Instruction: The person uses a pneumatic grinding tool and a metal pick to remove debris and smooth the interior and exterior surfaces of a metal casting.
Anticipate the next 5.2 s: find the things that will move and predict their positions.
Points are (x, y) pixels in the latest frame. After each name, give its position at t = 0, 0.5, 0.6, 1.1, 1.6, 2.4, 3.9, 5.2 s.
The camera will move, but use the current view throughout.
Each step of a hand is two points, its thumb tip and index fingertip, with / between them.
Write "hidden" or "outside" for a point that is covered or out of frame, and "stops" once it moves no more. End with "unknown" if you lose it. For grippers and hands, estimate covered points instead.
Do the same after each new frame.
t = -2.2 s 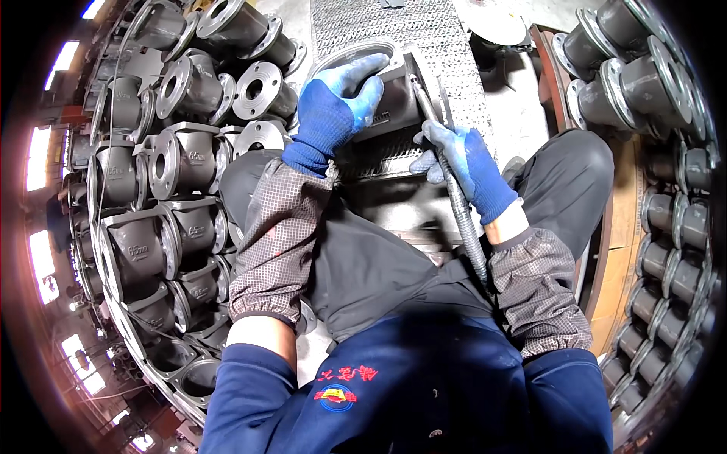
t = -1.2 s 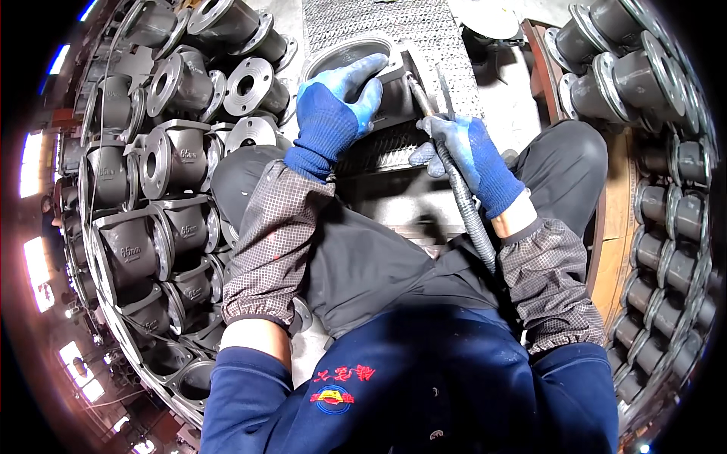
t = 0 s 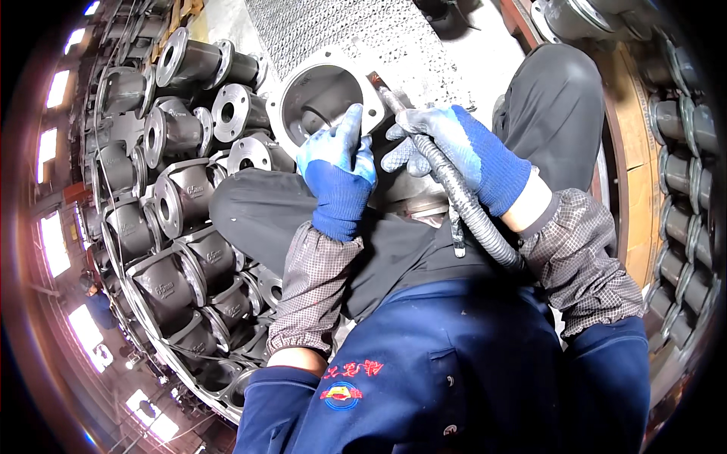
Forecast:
grey flanged metal valve casting: (332, 111) (331, 112) (331, 112) (331, 111) (327, 105) (327, 78) (312, 79) (327, 104)
pneumatic grinder with hose: (402, 116) (401, 117) (400, 115) (402, 118) (402, 109) (387, 90) (371, 78) (375, 174)
thin flat metal pick: (454, 221) (449, 225) (447, 222) (451, 224) (455, 219) (445, 199) (415, 63) hidden
left hand: (362, 138)/(360, 107) (364, 145)/(361, 108) (364, 144)/(360, 106) (364, 145)/(360, 108) (355, 135)/(353, 102) (319, 83)/(318, 63) (299, 64)/(324, 57) (384, 152)/(386, 130)
right hand: (407, 117)/(400, 141) (404, 112)/(393, 139) (404, 115)/(397, 141) (405, 117)/(396, 142) (412, 114)/(394, 133) (396, 90)/(376, 109) (384, 89)/(369, 94) (436, 75)/(423, 58)

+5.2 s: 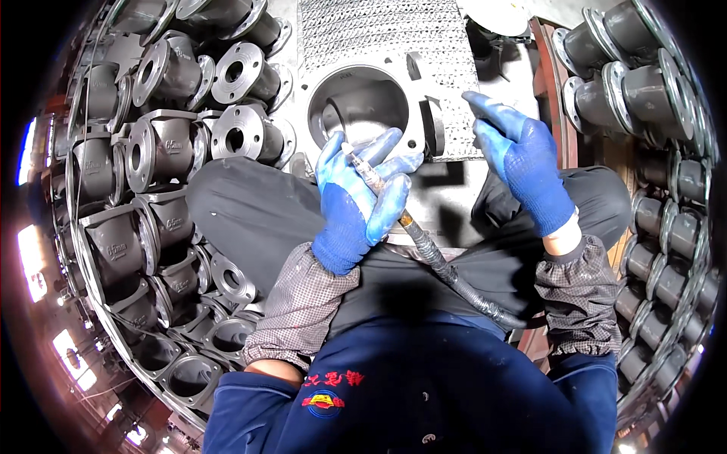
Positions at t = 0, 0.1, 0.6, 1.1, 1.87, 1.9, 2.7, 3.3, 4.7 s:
grey flanged metal valve casting: (366, 110) (366, 110) (366, 110) (366, 110) (366, 110) (366, 110) (366, 110) (367, 114) (340, 110)
pneumatic grinder with hose: (389, 199) (389, 199) (390, 200) (390, 199) (389, 200) (387, 200) (372, 176) (452, 120) (432, 91)
thin flat metal pick: hidden hidden (475, 121) (505, 147) hidden hidden hidden (467, 96) (435, 66)
left hand: (406, 181)/(413, 159) (405, 180)/(413, 158) (405, 181)/(413, 159) (404, 180)/(414, 160) (405, 182)/(414, 159) (405, 182)/(414, 160) (389, 160)/(397, 145) (292, 112)/(315, 104) (256, 95)/(282, 91)
right hand: (480, 124)/(473, 102) (477, 126)/(469, 102) (470, 132)/(458, 103) (480, 123)/(451, 99) (437, 92)/(461, 76) (427, 93)/(457, 78) (377, 237)/(376, 191) (442, 104)/(442, 108) (409, 76)/(395, 72)

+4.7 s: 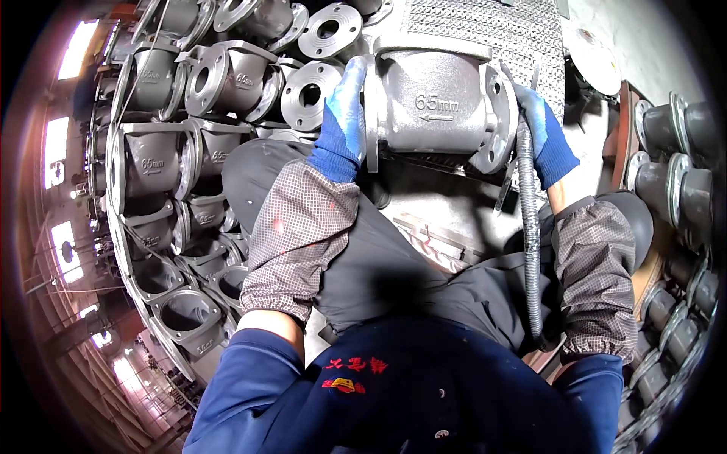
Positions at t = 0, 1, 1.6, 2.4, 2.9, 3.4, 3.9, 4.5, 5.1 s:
grey flanged metal valve casting: (434, 104) (463, 99) (438, 94) (452, 109) (450, 101) (445, 95) (442, 94) (444, 92) (435, 86)
pneumatic grinder with hose: (521, 119) (533, 139) (518, 127) (575, 101) (413, 147) (408, 164) (408, 163) (406, 162) (403, 157)
thin flat metal pick: (532, 96) (541, 130) (534, 96) (598, 94) (440, 145) (431, 159) (436, 155) hidden hidden
left hand: (358, 59)/(383, 65) (408, 79)/(416, 51) (367, 44)/(396, 49) (387, 51)/(403, 50) (379, 37)/(400, 41) (374, 30)/(392, 35) (372, 31)/(394, 34) (374, 25)/(387, 28) (362, 20)/(375, 24)
right hand: (505, 97)/(492, 87) (527, 113)/(516, 106) (519, 93)/(502, 95) (572, 84)/(563, 76) (414, 159)/(410, 138) (409, 180)/(412, 150) (410, 178)/(402, 150) (405, 194)/(411, 157) (399, 179)/(407, 141)

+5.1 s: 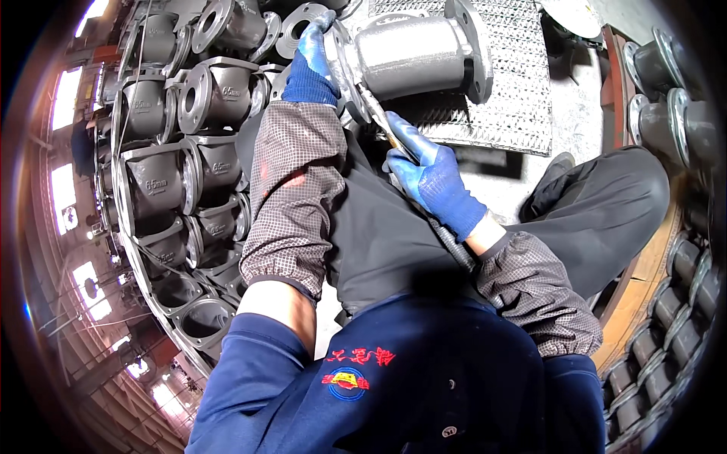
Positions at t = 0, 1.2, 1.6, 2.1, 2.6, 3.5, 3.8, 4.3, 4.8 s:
pneumatic grinder with hose: (390, 134) (383, 130) (383, 129) (383, 123) (399, 131) (391, 134) (394, 129) (390, 132) (382, 120)
thin flat metal pick: hidden hidden (397, 127) (401, 117) (418, 130) (405, 143) (410, 128) (409, 129) (416, 114)
left hand: (325, 13)/(341, 14) (321, 19)/(340, 21) (331, 14)/(349, 19) (328, 14)/(352, 18) (327, 15)/(347, 20) (326, 16)/(343, 16) (327, 14)/(348, 19) (328, 18)/(350, 22) (332, 20)/(355, 20)
right hand: (389, 157)/(390, 117) (386, 151)/(387, 111) (382, 151)/(386, 119) (382, 140)/(385, 111) (403, 155)/(399, 120) (396, 162)/(396, 126) (398, 151)/(393, 114) (392, 154)/(393, 116) (382, 139)/(379, 112)

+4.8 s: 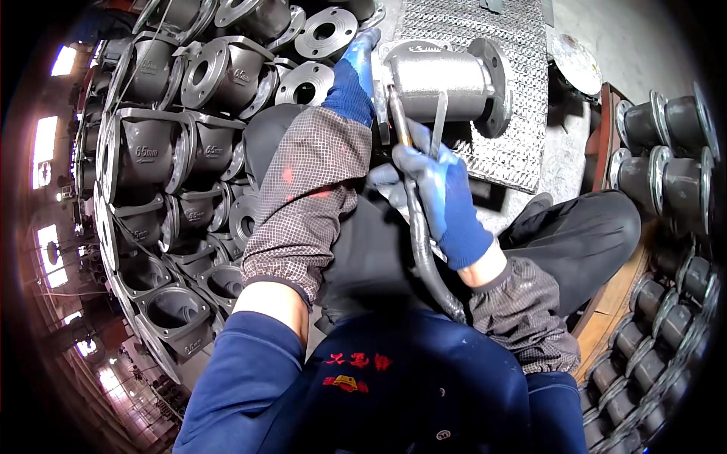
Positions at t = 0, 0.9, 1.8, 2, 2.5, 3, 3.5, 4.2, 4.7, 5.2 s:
grey flanged metal valve casting: (442, 86) (451, 88) (456, 92) (452, 93) (442, 118) (473, 114) (467, 81) stops
pneumatic grinder with hose: (403, 135) (424, 143) (516, 145) (515, 143) (522, 137) (542, 143) (540, 90) (486, 127) (519, 138) (536, 147)
thin flat metal pick: (436, 136) (454, 144) (533, 105) (531, 102) (532, 101) (549, 126) (556, 84) (506, 118) (541, 141) (551, 153)
left hand: (373, 29)/(392, 35) (388, 18)/(403, 24) (406, 72)/(411, 38) (397, 48)/(405, 35) (388, 52)/(402, 54) (428, 39)/(437, 31) (418, 31)/(428, 38) (425, 33)/(427, 40) (415, 21)/(429, 39) (407, 24)/(420, 39)
right hand: (403, 152)/(399, 126) (422, 164)/(421, 138) (519, 103)/(513, 99) (515, 102)/(501, 105) (514, 113)/(506, 108) (540, 104)/(525, 103) (540, 66)/(531, 72) (500, 139)/(483, 117) (532, 158)/(519, 131) (545, 166)/(535, 140)

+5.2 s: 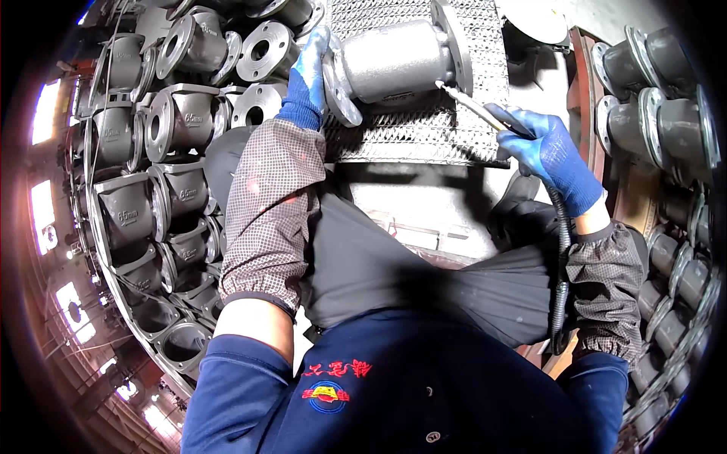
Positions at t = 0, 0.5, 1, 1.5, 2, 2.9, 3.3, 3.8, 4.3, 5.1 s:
pneumatic grinder with hose: (491, 119) (490, 116) (483, 104) (387, 137) (377, 125) (357, 178) (381, 210) (366, 213) (357, 216) (348, 214)
thin flat metal pick: (511, 123) (511, 124) (527, 117) (434, 131) (419, 114) (433, 160) (428, 127) (420, 92) (373, 110) (408, 170)
left hand: (316, 27)/(339, 35) (307, 29)/(335, 33) (313, 41)/(341, 40) (318, 71)/(333, 61) (319, 86)/(344, 77) (377, 159)/(415, 166) (420, 216)/(436, 229) (393, 209)/(414, 225) (388, 216)/(404, 227) (377, 209)/(402, 215)
right hand: (505, 139)/(490, 111) (506, 139)/(493, 111) (497, 130)/(484, 97) (400, 146)/(388, 142) (390, 135)/(384, 151) (404, 164)/(398, 147) (426, 103)/(408, 91) (423, 114)/(420, 72) (399, 151)/(383, 112) (396, 140)/(386, 115)

